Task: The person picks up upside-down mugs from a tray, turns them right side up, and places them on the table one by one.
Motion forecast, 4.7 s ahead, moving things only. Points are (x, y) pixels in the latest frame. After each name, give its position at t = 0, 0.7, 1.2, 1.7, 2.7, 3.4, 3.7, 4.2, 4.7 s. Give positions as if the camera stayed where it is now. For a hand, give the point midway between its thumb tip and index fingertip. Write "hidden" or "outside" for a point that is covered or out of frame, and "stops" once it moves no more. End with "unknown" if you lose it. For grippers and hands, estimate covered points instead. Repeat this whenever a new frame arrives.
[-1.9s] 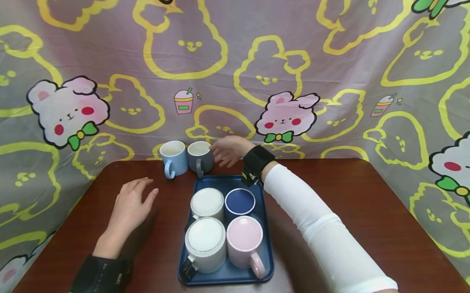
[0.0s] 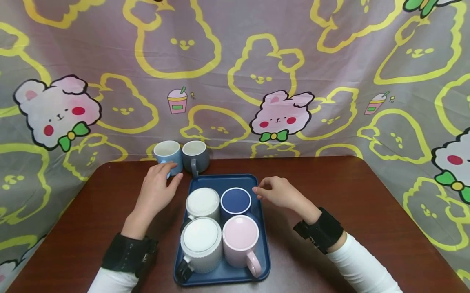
dark blue mug: (236, 203) (236, 203) (236, 203) (236, 203) (237, 203) (241, 195) (246, 183) (248, 166) (248, 154)
left hand: (172, 169) (183, 166) (187, 167) unknown
right hand: (244, 190) (241, 216) (239, 217) (238, 217) (238, 214) (242, 199) (246, 188) (249, 173) (249, 164)

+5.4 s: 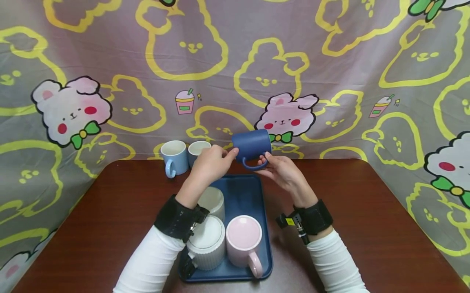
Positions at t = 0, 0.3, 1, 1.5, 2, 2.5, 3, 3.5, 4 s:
dark blue mug: (251, 145) (252, 141) (250, 134) (250, 131) (248, 131) (248, 130) (248, 130) (243, 133) (238, 135)
left hand: (224, 160) (230, 160) (233, 149) (232, 143) (232, 139) (234, 136) (234, 135) (232, 133) (229, 134)
right hand: (251, 156) (252, 153) (248, 148) (246, 149) (244, 147) (243, 148) (244, 151) (260, 155) (269, 159)

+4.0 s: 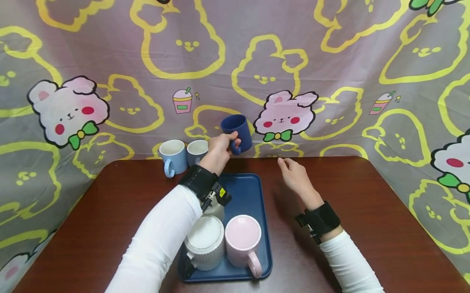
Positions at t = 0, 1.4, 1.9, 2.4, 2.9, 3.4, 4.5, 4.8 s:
dark blue mug: (236, 134) (231, 146) (229, 147) (225, 149) (224, 151) stops
left hand: (227, 133) (219, 142) (218, 141) (214, 147) (211, 150) (212, 153) (216, 158) (214, 159)
right hand: (268, 158) (278, 168) (281, 169) (281, 171) (284, 171) stops

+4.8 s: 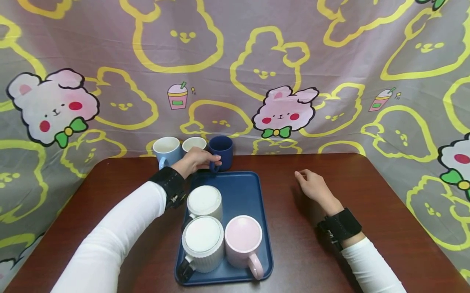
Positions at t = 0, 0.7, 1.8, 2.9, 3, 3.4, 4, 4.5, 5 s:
left hand: (211, 157) (211, 157) (185, 153) (179, 192) (179, 197) (182, 211) stops
right hand: (285, 171) (288, 171) (281, 168) (267, 171) (265, 171) (260, 172) (251, 172) (244, 174) (239, 175)

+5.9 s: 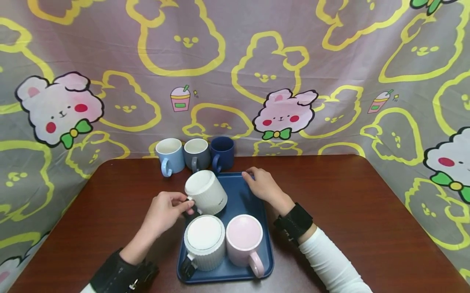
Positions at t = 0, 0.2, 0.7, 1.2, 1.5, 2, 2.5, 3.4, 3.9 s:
white ribbed mug with black handle: (206, 192) (207, 184) (209, 171) (212, 160) (214, 152) (220, 141) (226, 133) (239, 122) (245, 121)
left hand: (185, 201) (186, 193) (189, 181) (192, 171) (194, 163) (200, 155) (205, 146) (219, 137) (225, 137)
right hand: (234, 172) (232, 171) (227, 169) (227, 167) (226, 167) (226, 164) (224, 160) (229, 146) (236, 144)

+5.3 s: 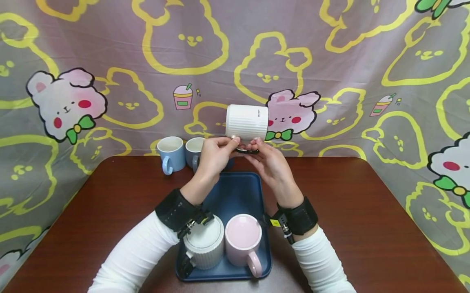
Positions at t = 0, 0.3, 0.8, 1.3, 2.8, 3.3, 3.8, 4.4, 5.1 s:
white ribbed mug with black handle: (247, 122) (248, 122) (252, 125) (253, 130) (254, 146) (251, 148) (249, 151) stops
left hand: (230, 140) (230, 143) (221, 141) (207, 152) (190, 178) (184, 181) (179, 184) (175, 185) (168, 187)
right hand: (244, 141) (247, 140) (248, 141) (248, 144) (243, 152) (241, 153) (238, 154) (236, 156) (235, 159)

